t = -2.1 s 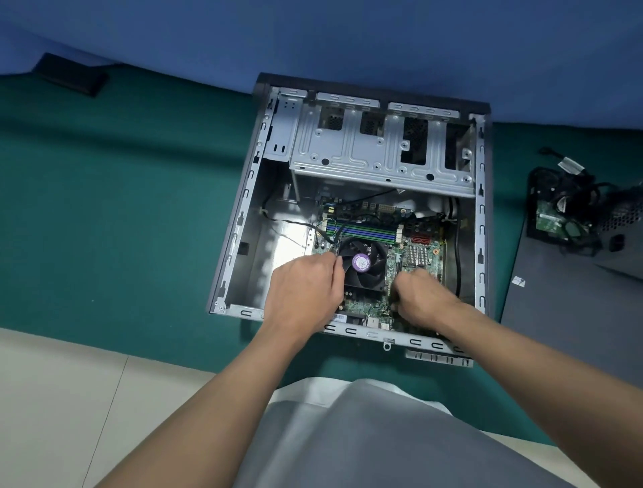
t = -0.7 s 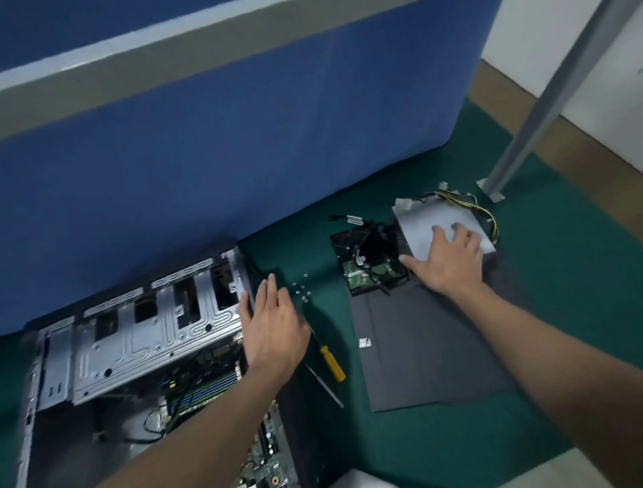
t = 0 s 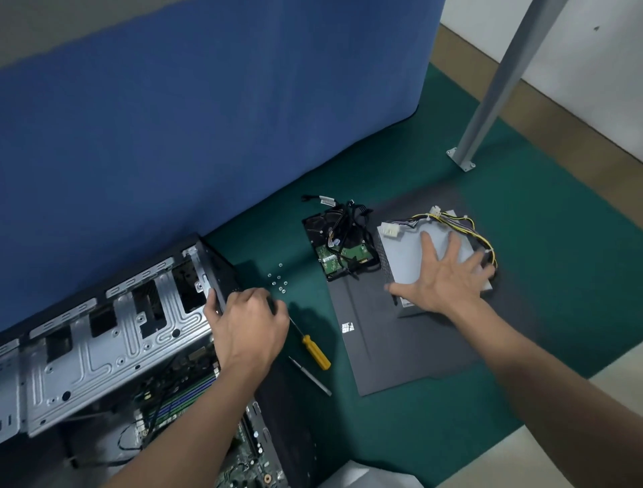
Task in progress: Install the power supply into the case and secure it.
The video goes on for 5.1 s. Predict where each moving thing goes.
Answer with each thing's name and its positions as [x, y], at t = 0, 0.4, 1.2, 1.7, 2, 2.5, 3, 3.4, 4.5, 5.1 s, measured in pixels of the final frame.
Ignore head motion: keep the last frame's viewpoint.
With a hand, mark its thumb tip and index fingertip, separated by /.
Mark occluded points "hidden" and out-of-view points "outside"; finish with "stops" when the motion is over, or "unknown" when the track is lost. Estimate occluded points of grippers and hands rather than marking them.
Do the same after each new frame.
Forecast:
gray metal power supply: [430, 264] [430, 267] [95, 343] outside [136, 454] [198, 435] [140, 458] [104, 483] outside outside
left hand: [274, 300]/[272, 307] [278, 311]/[280, 299] outside/[53, 355] outside outside outside outside/[57, 424] outside/[65, 440] outside outside
right hand: [385, 286]/[425, 235] [383, 271]/[427, 227] outside/[43, 261] outside outside/[57, 479] [130, 453]/[169, 417] [61, 471]/outside outside/[78, 409] outside/[41, 466] [135, 401]/[155, 406]

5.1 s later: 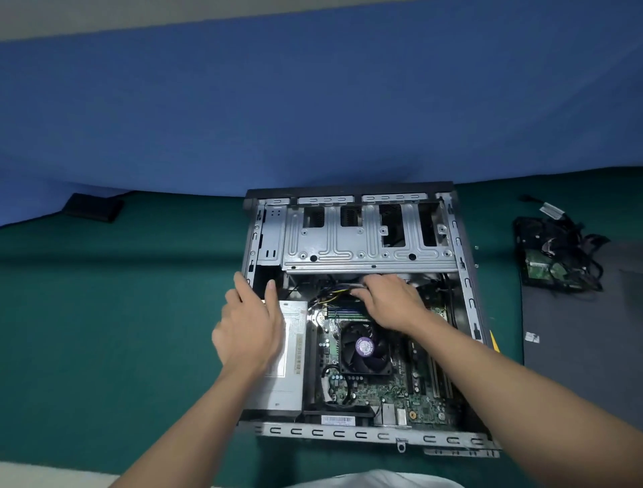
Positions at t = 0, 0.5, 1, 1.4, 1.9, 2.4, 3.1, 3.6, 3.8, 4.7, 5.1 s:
gray metal power supply: [281, 357] [270, 356] [271, 346] [272, 345] [274, 346] [271, 344] [275, 342] [271, 371] [271, 368] [281, 364] [283, 364]
left hand: [269, 282]/[236, 274] [249, 286]/[243, 286] [237, 367]/[242, 343] [221, 406]/[229, 392] [218, 401]/[228, 390] [225, 402]/[232, 385] [248, 326]/[240, 342] [250, 328]/[240, 341] [249, 327]/[237, 333] [247, 327]/[240, 337] [246, 326]/[240, 351]
right hand: [351, 290]/[367, 303] [273, 387]/[267, 319] [283, 399]/[250, 298] [269, 324]/[289, 288] [261, 322]/[291, 288] [266, 310]/[288, 283] [264, 289]/[284, 304] [265, 309]/[271, 320] [261, 297]/[273, 324] [271, 325]/[270, 336] [267, 325]/[270, 335]

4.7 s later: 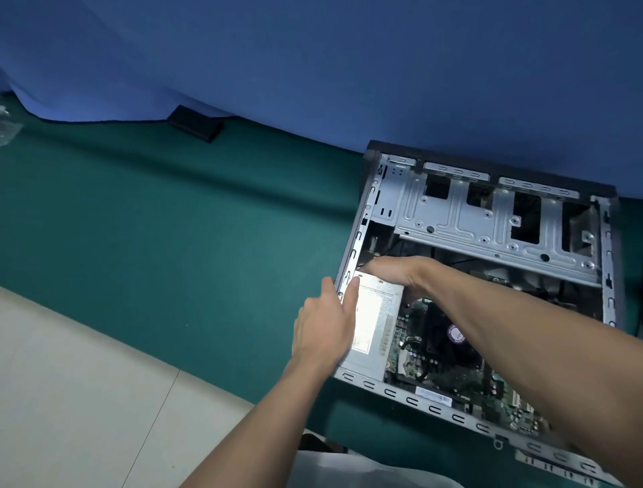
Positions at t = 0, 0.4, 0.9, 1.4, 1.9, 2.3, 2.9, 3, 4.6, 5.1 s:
gray metal power supply: [372, 324] [375, 325] [367, 328] [381, 343] stops
left hand: [353, 279]/[332, 286] [355, 278]/[337, 300] [354, 278]/[334, 297] [399, 255]/[355, 223] [387, 262]/[353, 224] [384, 262]/[353, 223] [384, 264]/[353, 223] [384, 264]/[353, 223] [464, 251]/[481, 251] unknown
right hand: [364, 283]/[366, 294] [360, 282]/[364, 293] [383, 245]/[374, 284] [481, 288]/[483, 289] [503, 296]/[497, 292] [495, 283]/[483, 262] [485, 275]/[484, 277] [477, 278]/[477, 282] [558, 245]/[584, 229] [554, 245]/[583, 231]

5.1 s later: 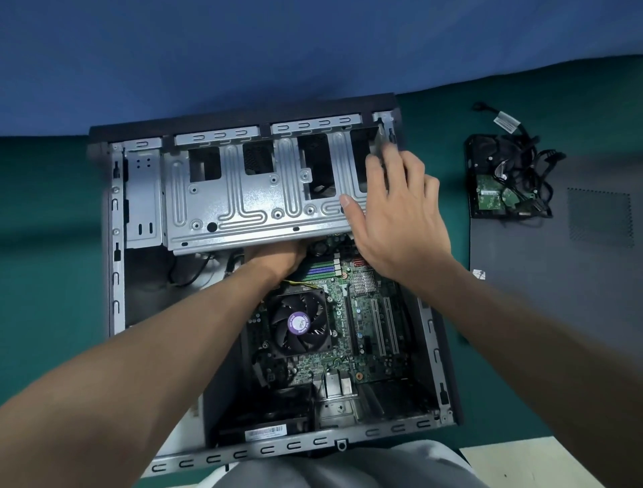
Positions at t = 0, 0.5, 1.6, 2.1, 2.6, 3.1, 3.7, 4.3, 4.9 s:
right hand: [347, 194]/[376, 162] [341, 195]/[372, 161] [270, 266]/[289, 278] [256, 374]/[234, 366] [275, 345]/[259, 331] [286, 360]/[261, 337] [275, 352]/[271, 348] [269, 361]/[265, 376] [255, 354]/[267, 369]

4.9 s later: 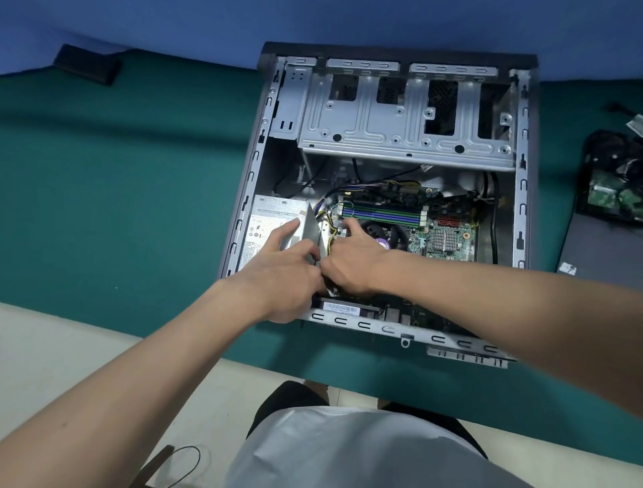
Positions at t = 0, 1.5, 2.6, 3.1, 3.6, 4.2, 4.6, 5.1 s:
left hand: [302, 283]/[316, 286] [302, 281]/[320, 283] [306, 261]/[326, 272] [312, 202]/[299, 216] [310, 206]/[298, 218] [498, 179]/[484, 139] [534, 192]/[485, 143] [529, 193]/[475, 161]
right hand: [333, 263]/[343, 275] [339, 268]/[342, 276] [334, 268]/[343, 283] [432, 197]/[423, 201] [424, 194]/[437, 186] [521, 196]/[509, 182] [545, 199]/[537, 195] [527, 184]/[521, 187]

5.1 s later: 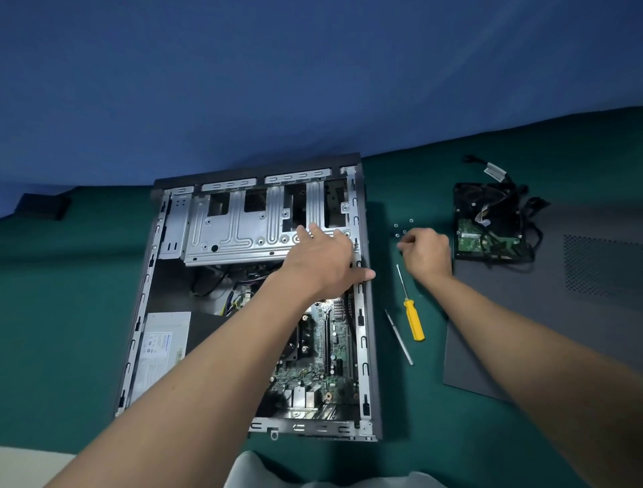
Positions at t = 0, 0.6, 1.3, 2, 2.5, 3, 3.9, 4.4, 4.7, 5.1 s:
yellow-handled screwdriver: [411, 309] [411, 309] [406, 303] [227, 402] outside [127, 468] [129, 444] [141, 439] [138, 463] outside
small silver screw: [400, 247] [415, 239] [362, 277] [207, 383] [112, 474] [126, 453] [127, 433] [126, 427] [131, 421] [134, 423]
left hand: [368, 271]/[332, 245] [410, 238]/[414, 238] [358, 280]/[360, 269] [203, 381]/[203, 389] [106, 474]/outside [124, 456]/[131, 459] [130, 436]/[134, 439] [130, 423]/[128, 431] [130, 422]/[138, 421] [130, 425]/[142, 419]
right hand: [405, 243]/[403, 246] [407, 249]/[401, 244] [413, 313]/[415, 305] [214, 383]/[211, 383] [118, 473]/[126, 464] [139, 458]/[131, 453] [139, 434]/[140, 431] [134, 427]/[161, 427] [136, 451]/[152, 441] [127, 486]/outside

